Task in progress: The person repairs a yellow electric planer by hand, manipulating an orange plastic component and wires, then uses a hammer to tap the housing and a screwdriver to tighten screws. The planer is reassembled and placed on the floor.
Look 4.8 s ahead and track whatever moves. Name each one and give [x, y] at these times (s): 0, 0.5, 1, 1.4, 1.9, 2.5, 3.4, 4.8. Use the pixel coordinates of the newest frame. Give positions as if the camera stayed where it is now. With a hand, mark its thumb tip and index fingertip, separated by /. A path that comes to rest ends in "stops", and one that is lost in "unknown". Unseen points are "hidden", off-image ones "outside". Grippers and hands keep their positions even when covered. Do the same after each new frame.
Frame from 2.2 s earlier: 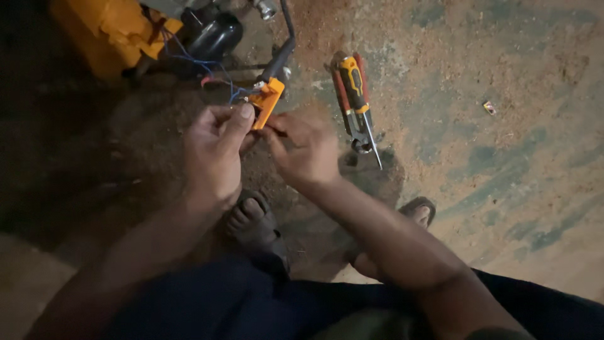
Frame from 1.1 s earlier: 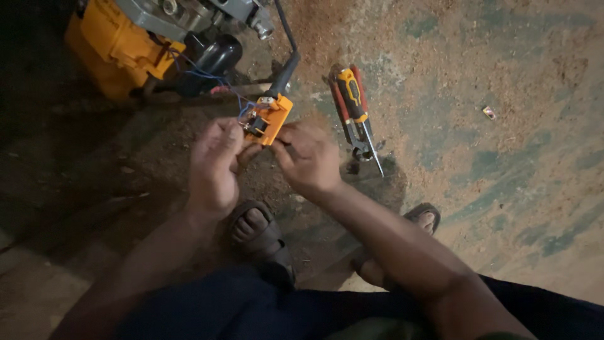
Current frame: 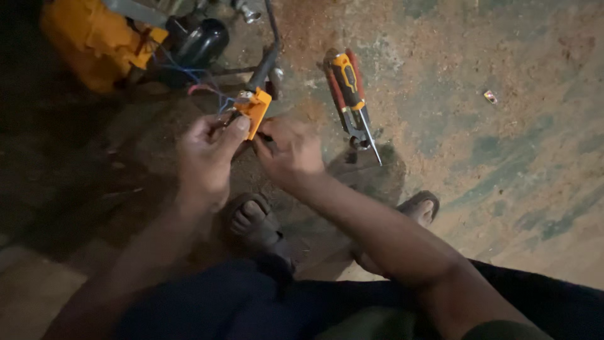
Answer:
orange plastic switch cover: [254, 111] [246, 107] [250, 111] [235, 108] [245, 108] [243, 117] [247, 108] [234, 108]
left hand: [241, 121]/[237, 116] [226, 118]/[228, 116] [233, 124]/[234, 121] [209, 113]/[241, 112] [220, 113]/[236, 117] [224, 120]/[228, 119] [228, 121]/[234, 119] [216, 97]/[229, 92]
right hand: [255, 137]/[261, 129] [252, 134]/[253, 119] [250, 132]/[249, 120] [247, 140]/[256, 104] [251, 136]/[256, 118] [255, 126]/[253, 121] [255, 134]/[249, 127] [357, 110]/[364, 97]

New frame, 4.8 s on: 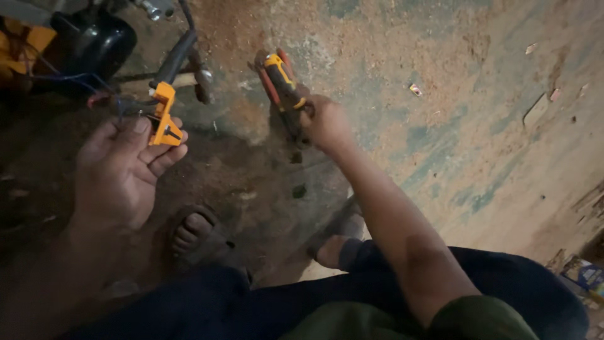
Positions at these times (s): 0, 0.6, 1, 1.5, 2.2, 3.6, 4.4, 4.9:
orange plastic switch cover: [165, 118] [158, 113] [152, 106] [153, 106] [25, 82] [138, 66] outside outside
red-handled pincers: [286, 109] [286, 109] [271, 83] hidden hidden [45, 292] hidden hidden
yellow and black screwdriver: [294, 98] [315, 78] [378, 20] [378, 20] [378, 20] [378, 20] [378, 20] hidden
left hand: [142, 108]/[157, 101] [125, 108]/[149, 99] [123, 119]/[167, 101] [118, 121]/[162, 111] [13, 135]/[27, 110] [140, 96]/[138, 62] outside outside
right hand: [304, 110]/[309, 97] [278, 102]/[306, 62] [281, 99]/[298, 63] [354, 163]/outside [338, 284]/[319, 7] [377, 141]/[365, 13] [339, 174]/outside unknown

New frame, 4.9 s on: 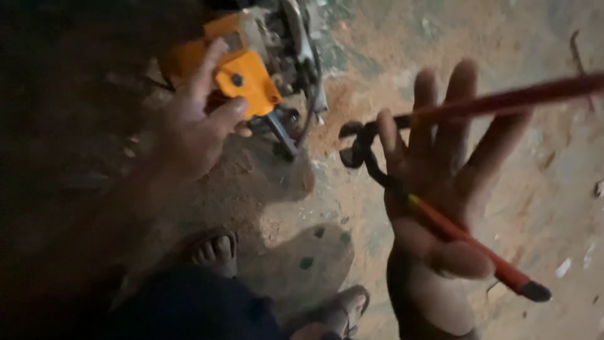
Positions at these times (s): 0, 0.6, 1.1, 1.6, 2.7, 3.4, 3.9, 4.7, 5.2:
orange plastic switch cover: [247, 85] [275, 106] [275, 101] [265, 100] [277, 102] [275, 98] [277, 82] [282, 93] [283, 85]
red-handled pincers: [415, 159] [311, 82] [301, 79] [300, 94] [329, 98] [305, 107] [330, 106] [341, 109] [323, 100]
left hand: [242, 100]/[218, 43] [263, 127]/[252, 63] [272, 119]/[257, 57] [267, 117]/[265, 50] [273, 119]/[272, 56] [270, 109]/[281, 45] [286, 104]/[285, 46] [283, 102]/[287, 40] [289, 103]/[292, 55]
right hand: [497, 278]/[524, 96] [391, 207]/[390, 13] [370, 232]/[349, 70] [351, 249]/[358, 58] [400, 245]/[471, 67] [341, 206]/[382, 53] [326, 228]/[491, 107] [396, 83]/[346, 40] [330, 241]/[472, 101]

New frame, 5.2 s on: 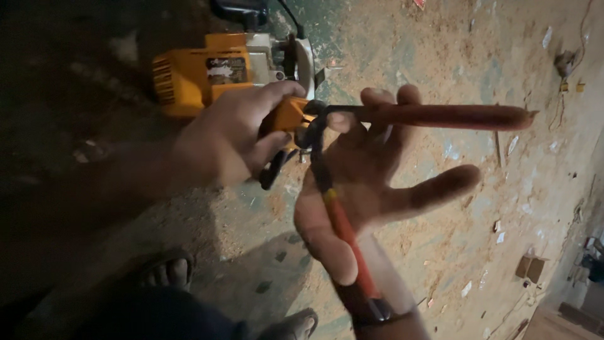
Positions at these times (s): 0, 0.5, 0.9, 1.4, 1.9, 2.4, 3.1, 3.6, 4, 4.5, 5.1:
orange plastic switch cover: [291, 117] [281, 122] [280, 122] [278, 115] [276, 114] [273, 112] [276, 116] [269, 116] [268, 113] [234, 147] [280, 185]
red-handled pincers: [354, 153] [362, 142] [345, 144] [345, 144] [342, 149] [335, 132] [329, 138] [317, 150] [318, 147] [338, 197] [334, 213]
black power cord: [289, 13] [289, 13] [289, 13] [289, 13] [289, 13] [289, 13] [289, 13] [289, 13] [289, 13] [289, 13] [362, 147]
left hand: [294, 135]/[303, 91] [286, 134]/[290, 82] [277, 135]/[297, 77] [277, 132]/[295, 73] [271, 134]/[280, 89] [273, 127]/[280, 85] [270, 128]/[277, 105] [272, 126]/[284, 107] [269, 125]/[276, 96] [236, 155]/[221, 123] [262, 197]/[259, 185]
right hand: [354, 289]/[480, 180] [393, 262]/[484, 145] [443, 149]/[369, 77] [376, 229]/[405, 106] [371, 252]/[405, 130] [373, 271]/[415, 143] [336, 252]/[324, 152] [313, 258]/[328, 167] [317, 262]/[356, 157] [340, 176]/[347, 178] [345, 152]/[346, 135]

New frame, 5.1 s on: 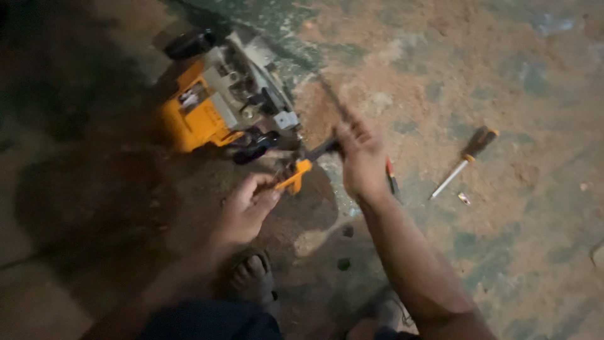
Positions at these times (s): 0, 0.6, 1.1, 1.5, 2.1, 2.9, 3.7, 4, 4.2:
orange plastic switch cover: [294, 177] [241, 203] [234, 194] [255, 194] [257, 179] [243, 187] [237, 190] [248, 197] [261, 186]
yellow electric planer: [225, 99] [225, 99] [225, 99] [225, 99] [225, 99] [225, 99] [236, 110] [275, 112] [321, 130]
black power cord: [340, 109] [173, 260] [130, 226] [135, 173] [135, 173] [124, 177] [129, 153] [158, 131] [188, 125]
left hand: [277, 193]/[278, 184] [197, 251]/[179, 210] [194, 255]/[192, 239] [210, 209]/[207, 194] [225, 148]/[220, 144] [232, 200]/[226, 185] [222, 197]/[219, 177] [227, 204]/[231, 186] [245, 190]/[248, 169]
right hand: [339, 120]/[339, 102] [255, 229]/[249, 214] [243, 197]/[237, 180] [253, 196]/[256, 171] [263, 179]/[262, 157] [256, 189]/[262, 177] [263, 134]/[265, 131] [290, 133]/[299, 130] [334, 158]/[342, 160]

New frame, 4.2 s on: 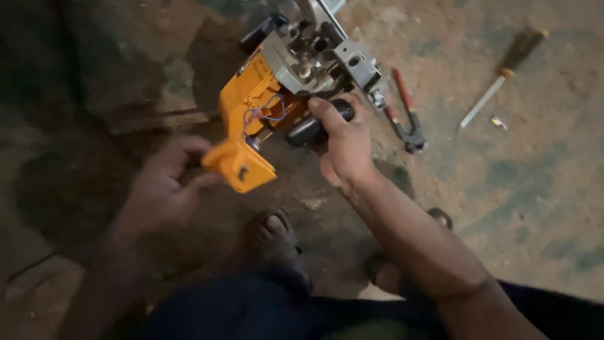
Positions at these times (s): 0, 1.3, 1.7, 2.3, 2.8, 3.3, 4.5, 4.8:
orange plastic switch cover: [240, 165] [289, 131] [279, 165] [301, 187] [283, 167] [295, 155] [285, 133] [282, 132]
yellow electric planer: [288, 76] [310, 87] stops
black power cord: [104, 132] [178, 84] stops
left hand: [221, 176]/[217, 151] [281, 148]/[273, 115] [272, 182]/[271, 157] [272, 177]/[294, 172] [262, 156]/[274, 151] [276, 142]/[294, 131] [263, 136]/[285, 112] [264, 133]/[279, 114]
right hand: [319, 104]/[331, 102] [333, 126]/[316, 127] [305, 157]/[316, 173] [308, 149]/[302, 141] [318, 131]/[321, 121] [312, 129]/[314, 115] [305, 126]/[306, 119] [316, 150]/[302, 120]

